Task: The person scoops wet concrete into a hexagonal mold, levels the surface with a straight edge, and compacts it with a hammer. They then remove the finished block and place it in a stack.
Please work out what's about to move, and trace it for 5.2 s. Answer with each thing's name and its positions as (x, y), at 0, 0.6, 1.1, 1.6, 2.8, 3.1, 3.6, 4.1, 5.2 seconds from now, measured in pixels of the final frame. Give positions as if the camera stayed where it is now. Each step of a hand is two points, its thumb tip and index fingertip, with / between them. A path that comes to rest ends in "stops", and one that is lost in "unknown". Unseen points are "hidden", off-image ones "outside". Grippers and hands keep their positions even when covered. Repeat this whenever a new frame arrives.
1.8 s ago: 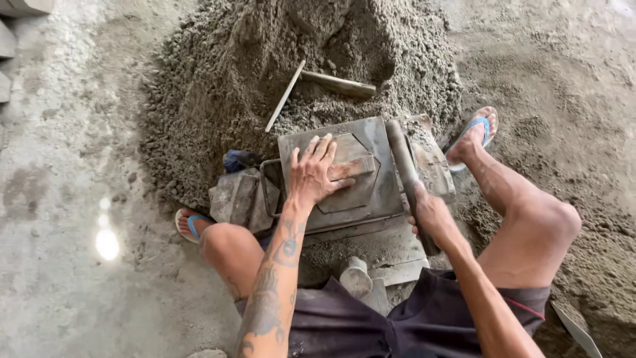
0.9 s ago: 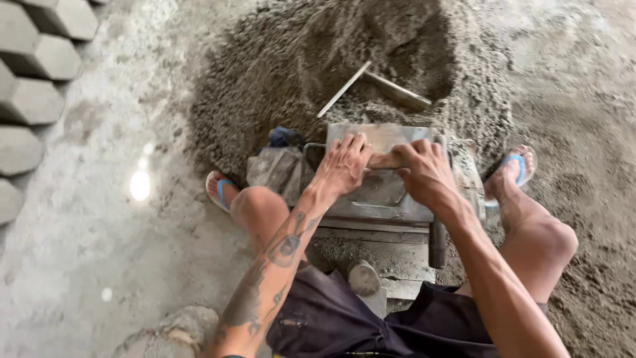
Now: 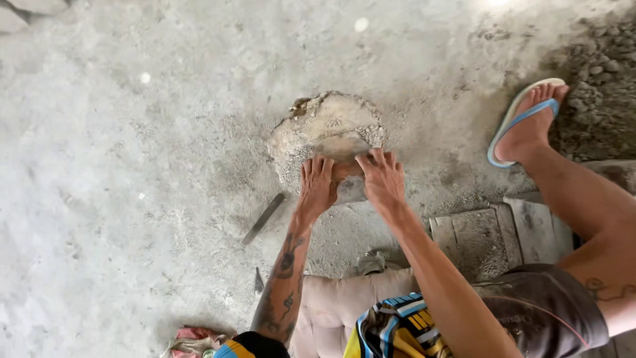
hexagonal press plate with reddish-brown handle: (347, 171) (498, 225) stops
flat rectangular scraper plate: outside outside outside outside (382, 354) outside (378, 353) outside outside
left hand: (340, 182)/(333, 169) (626, 318)/outside outside outside outside outside outside outside outside
right hand: (366, 174)/(363, 162) outside/(622, 240) outside outside (378, 352)/(377, 344) outside (380, 354)/(379, 344) outside outside

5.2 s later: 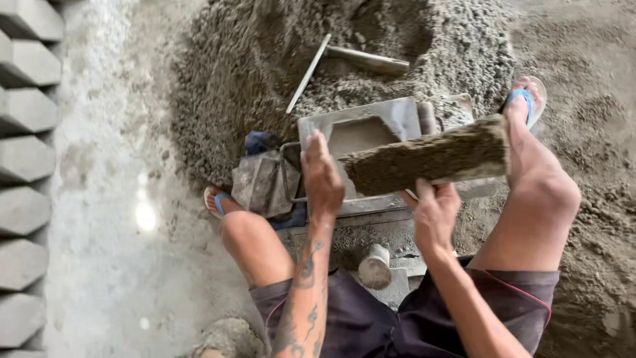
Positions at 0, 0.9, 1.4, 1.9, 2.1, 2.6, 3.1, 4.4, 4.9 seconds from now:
flat rectangular scraper plate: (425, 159) (393, 145) (433, 163) (436, 161) (435, 162) (433, 162) (432, 162) (426, 164) (343, 185)
left hand: (326, 158)/(322, 131) (335, 169)/(331, 155) (360, 197)/(356, 193) (350, 186)/(348, 190) (352, 186)/(350, 189) (366, 188)/(360, 186) (370, 185)/(365, 185) (365, 182)/(354, 188) (305, 169)/(302, 157)
right hand: (423, 181)/(427, 168) (380, 168)/(402, 170) (424, 163)/(437, 181) (428, 164)/(437, 178) (425, 164)/(434, 175) (426, 165)/(435, 176) (426, 166)/(435, 178) (419, 167)/(429, 178) (353, 196)/(369, 193)

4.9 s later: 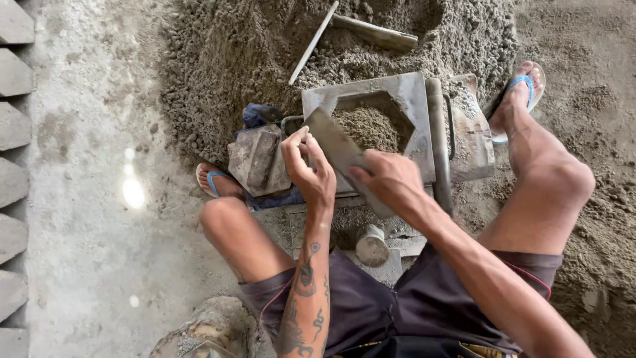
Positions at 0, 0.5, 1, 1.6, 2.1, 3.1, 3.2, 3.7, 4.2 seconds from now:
flat rectangular scraper plate: (346, 159) (382, 126) (439, 147) (379, 127) (341, 139) (416, 125) (420, 125) (367, 132) (344, 139)
left hand: (310, 140)/(306, 127) (315, 142)/(309, 125) (330, 141)/(319, 119) (321, 142)/(314, 116) (284, 156)/(278, 132) (319, 139)/(316, 109) (322, 141)/(317, 110) (304, 143)/(308, 111) (245, 170)/(252, 122)
right hand: (356, 171)/(371, 168) (381, 131)/(404, 135) (440, 142)/(442, 163) (384, 126)/(398, 141) (345, 138)/(362, 150) (416, 124)/(425, 144) (422, 125)/(433, 144) (371, 129)/(387, 147) (348, 146)/(364, 151)

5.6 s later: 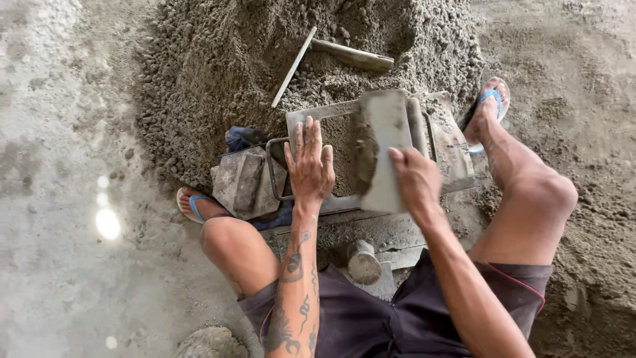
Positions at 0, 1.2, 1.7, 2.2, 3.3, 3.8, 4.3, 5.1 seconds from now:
hexagonal press plate with dark grey handle: (246, 183) (246, 183) (246, 183) (246, 183) (242, 183) (214, 170) (345, 152) (358, 157)
flat rectangular scraper plate: (384, 151) outside (572, 307) hidden hidden hidden hidden (570, 307)
left hand: (330, 146)/(317, 120) outside (594, 256)/(556, 253) (604, 301)/(597, 289) (263, 195)/(235, 189) (227, 177)/(203, 169) (350, 166)/(338, 139) (360, 173)/(351, 146)
right hand: (391, 150)/(396, 161) (609, 296)/(583, 306) (545, 306)/(538, 311) outside/(626, 273) (252, 172)/(241, 169) (241, 171)/(218, 156) (360, 166)/(355, 138) (369, 170)/(367, 143)

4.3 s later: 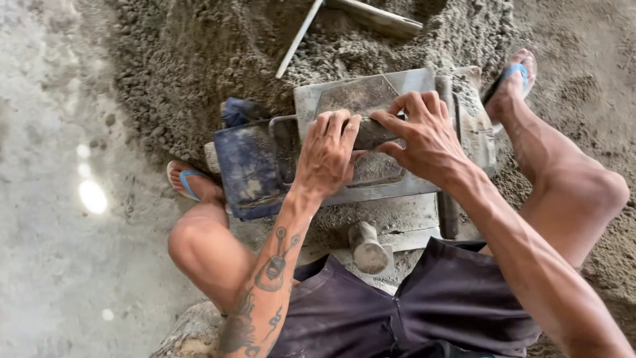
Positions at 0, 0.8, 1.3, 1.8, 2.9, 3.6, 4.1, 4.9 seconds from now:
metal tamping rod: (447, 164) (447, 164) (447, 164) (447, 164) (413, 166) (414, 151) (411, 183) (398, 164)
hexagonal press plate with dark grey handle: (364, 133) (378, 139) (375, 136) (374, 134) (366, 138) stops
left hand: (368, 150)/(356, 117) (381, 159)/(370, 125) (375, 153)/(368, 124) (373, 152)/(360, 115) (324, 133)/(263, 130) (329, 143)/(258, 128) (327, 143)/(259, 128) (325, 140)/(262, 132)
right hand: (380, 149)/(375, 116) (388, 154)/(388, 123) (384, 154)/(387, 122) (390, 150)/(395, 117) (420, 155)/(408, 195) (410, 196)/(408, 233) (413, 184)/(412, 226) (400, 191)/(395, 229)

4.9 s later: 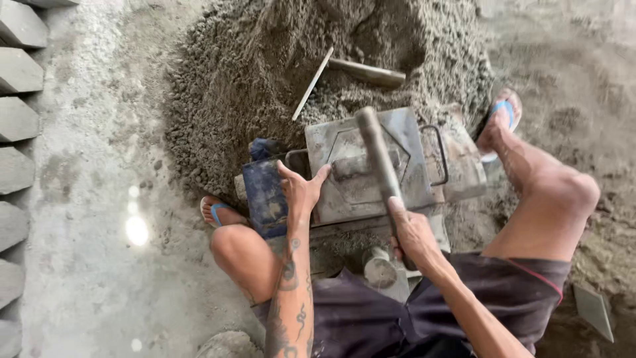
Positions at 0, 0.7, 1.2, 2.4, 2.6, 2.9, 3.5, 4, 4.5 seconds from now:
metal tamping rod: (386, 181) (360, 191) (382, 188) (474, 162) (468, 157) (469, 153) (472, 168) stops
hexagonal press plate with dark grey handle: (365, 165) (365, 165) (365, 165) (365, 165) (365, 165) (365, 165) (378, 247) (387, 284) (391, 313)
square metal mold with hexagonal cavity: (368, 166) (368, 166) (368, 166) (368, 166) (368, 166) (362, 170) (377, 242) (387, 277) (376, 252)
left hand: (328, 168)/(278, 165) (285, 163)/(294, 184) (288, 162)/(295, 181) (326, 170)/(285, 162) (328, 169)/(287, 160) (294, 157)/(291, 175) (298, 240)/(313, 262) (305, 258)/(319, 287) (315, 255)/(318, 276)
right hand: (389, 204)/(390, 238) (367, 206)/(373, 243) (391, 191)/(388, 229) (473, 176)/(471, 200) (464, 180)/(474, 205) (466, 173)/(485, 178) (428, 195)/(428, 198) (449, 235)/(452, 246) (419, 236)/(427, 249)

